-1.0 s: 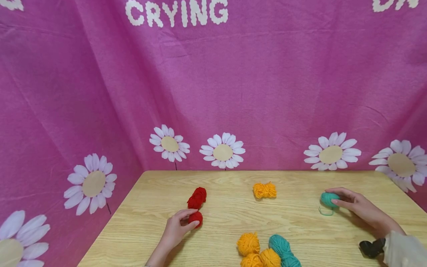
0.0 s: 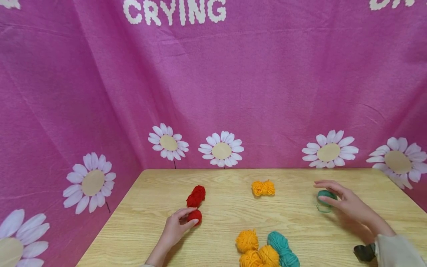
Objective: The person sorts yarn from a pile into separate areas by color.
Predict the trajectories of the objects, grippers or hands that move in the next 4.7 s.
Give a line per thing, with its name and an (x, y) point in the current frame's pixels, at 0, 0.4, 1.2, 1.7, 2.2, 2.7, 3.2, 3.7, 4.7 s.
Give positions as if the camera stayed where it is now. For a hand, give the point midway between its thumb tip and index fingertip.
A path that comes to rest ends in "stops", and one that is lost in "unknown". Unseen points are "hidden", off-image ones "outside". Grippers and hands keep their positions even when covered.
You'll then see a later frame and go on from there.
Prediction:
teal yarn skein: (283, 250) (283, 250) (283, 250) (283, 250) (283, 250) (285, 252) (288, 253) (289, 248) (298, 234)
right hand: (314, 189) (306, 193) (288, 209) (280, 222) (278, 235) (279, 241) (284, 240) (287, 230) (296, 217)

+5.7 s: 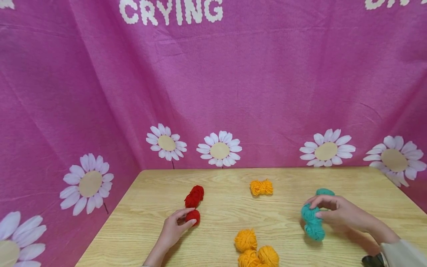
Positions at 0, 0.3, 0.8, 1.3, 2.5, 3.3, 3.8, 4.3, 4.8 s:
teal yarn skein: (313, 222) (320, 219) (330, 217) (336, 217) (339, 217) stops
left hand: (199, 211) (200, 211) (199, 211) (199, 211) (200, 211) (205, 207) (223, 215) (243, 225) (254, 233)
right hand: (312, 208) (319, 205) (329, 203) (335, 203) (338, 202) stops

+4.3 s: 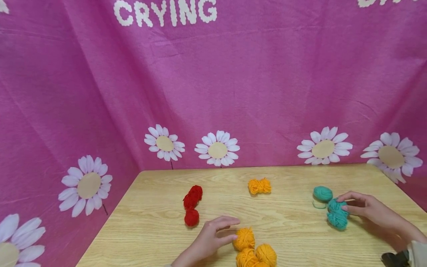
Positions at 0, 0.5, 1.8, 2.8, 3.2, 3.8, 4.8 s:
yellow yarn ball: (244, 239) (245, 239) (245, 231) (241, 213) (241, 208) (241, 199) (243, 196)
left hand: (241, 224) (251, 231) (252, 224) (247, 205) (248, 199) (247, 192) (248, 189)

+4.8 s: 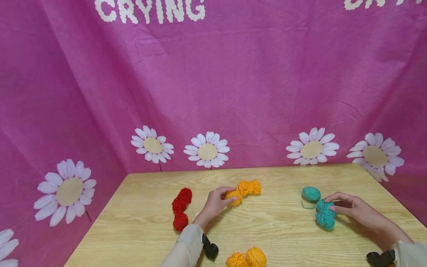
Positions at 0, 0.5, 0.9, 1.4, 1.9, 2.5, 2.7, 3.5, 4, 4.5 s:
right hand: (325, 201) (323, 198) (323, 197) (316, 198) (301, 204) (282, 216) (275, 221) (258, 247) (256, 256) (257, 253)

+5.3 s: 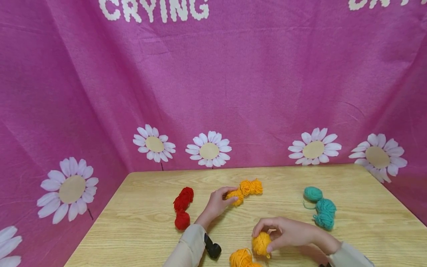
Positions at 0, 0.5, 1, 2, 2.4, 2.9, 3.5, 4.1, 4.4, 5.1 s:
smooth yellow yarn ball: (262, 243) (261, 238) (261, 224) (264, 202) stops
left hand: (240, 190) (239, 190) (240, 190) (239, 190) (240, 190) (240, 190) (245, 194) (257, 222) (262, 244) (260, 262)
right hand: (262, 237) (260, 231) (260, 217) (262, 197) stops

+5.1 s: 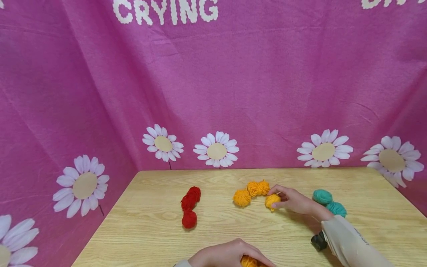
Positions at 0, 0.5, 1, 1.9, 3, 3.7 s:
large yellow yarn skein: (251, 262) (256, 260) (256, 255) (255, 238) (258, 211) (256, 209)
left hand: (267, 264) (267, 257) (265, 248) (263, 228) (262, 199) (260, 197)

